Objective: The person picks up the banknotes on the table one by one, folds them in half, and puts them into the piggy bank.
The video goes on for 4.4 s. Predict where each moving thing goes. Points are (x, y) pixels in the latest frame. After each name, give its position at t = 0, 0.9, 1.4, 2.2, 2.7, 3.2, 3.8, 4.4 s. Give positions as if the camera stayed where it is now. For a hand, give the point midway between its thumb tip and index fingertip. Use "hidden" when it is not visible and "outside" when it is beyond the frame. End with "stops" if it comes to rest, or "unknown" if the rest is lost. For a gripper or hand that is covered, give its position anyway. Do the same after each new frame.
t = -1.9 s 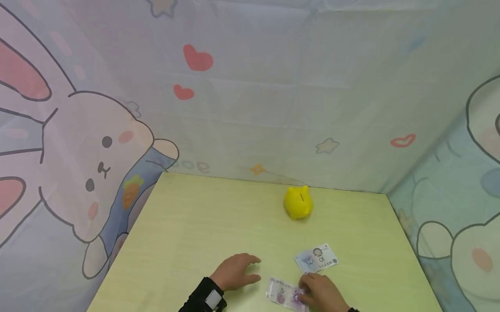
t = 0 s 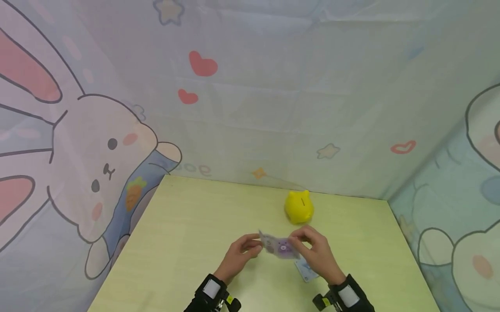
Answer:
purple banknote: (279, 246) (274, 240) (269, 239) (266, 235) (268, 234) (270, 231) (268, 229) (267, 225)
left hand: (267, 235) (263, 235) (264, 235) (254, 230) (256, 231) (261, 233) (271, 234) (272, 229)
right hand: (294, 232) (295, 227) (286, 231) (289, 226) (287, 225) (285, 223) (280, 221) (278, 221)

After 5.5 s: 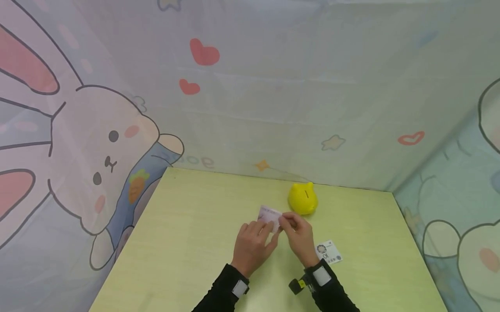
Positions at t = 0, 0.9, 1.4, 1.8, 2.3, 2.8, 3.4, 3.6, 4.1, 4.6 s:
left hand: (280, 224) (272, 213) (272, 212) (271, 210) (268, 211) (269, 217) (266, 217) (266, 217) (268, 220) (270, 221)

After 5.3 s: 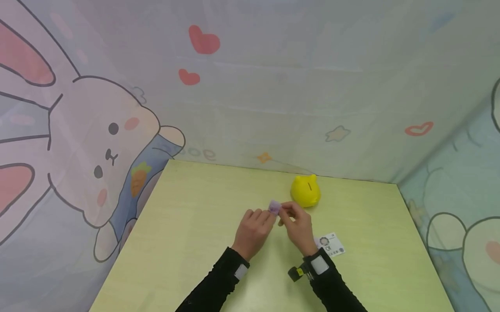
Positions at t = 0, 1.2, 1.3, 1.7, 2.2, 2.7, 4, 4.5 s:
purple banknote: (275, 209) (275, 217) (275, 218) (273, 219) (273, 221) (276, 218) (278, 217) (280, 215)

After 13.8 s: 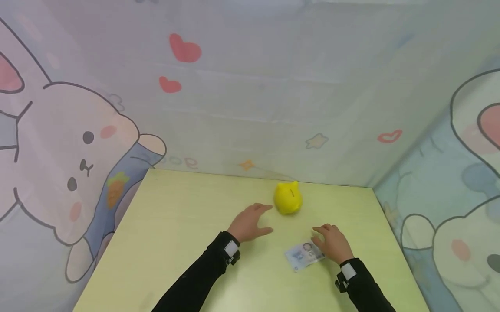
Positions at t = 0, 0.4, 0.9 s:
left hand: (277, 213) (272, 225) (264, 236)

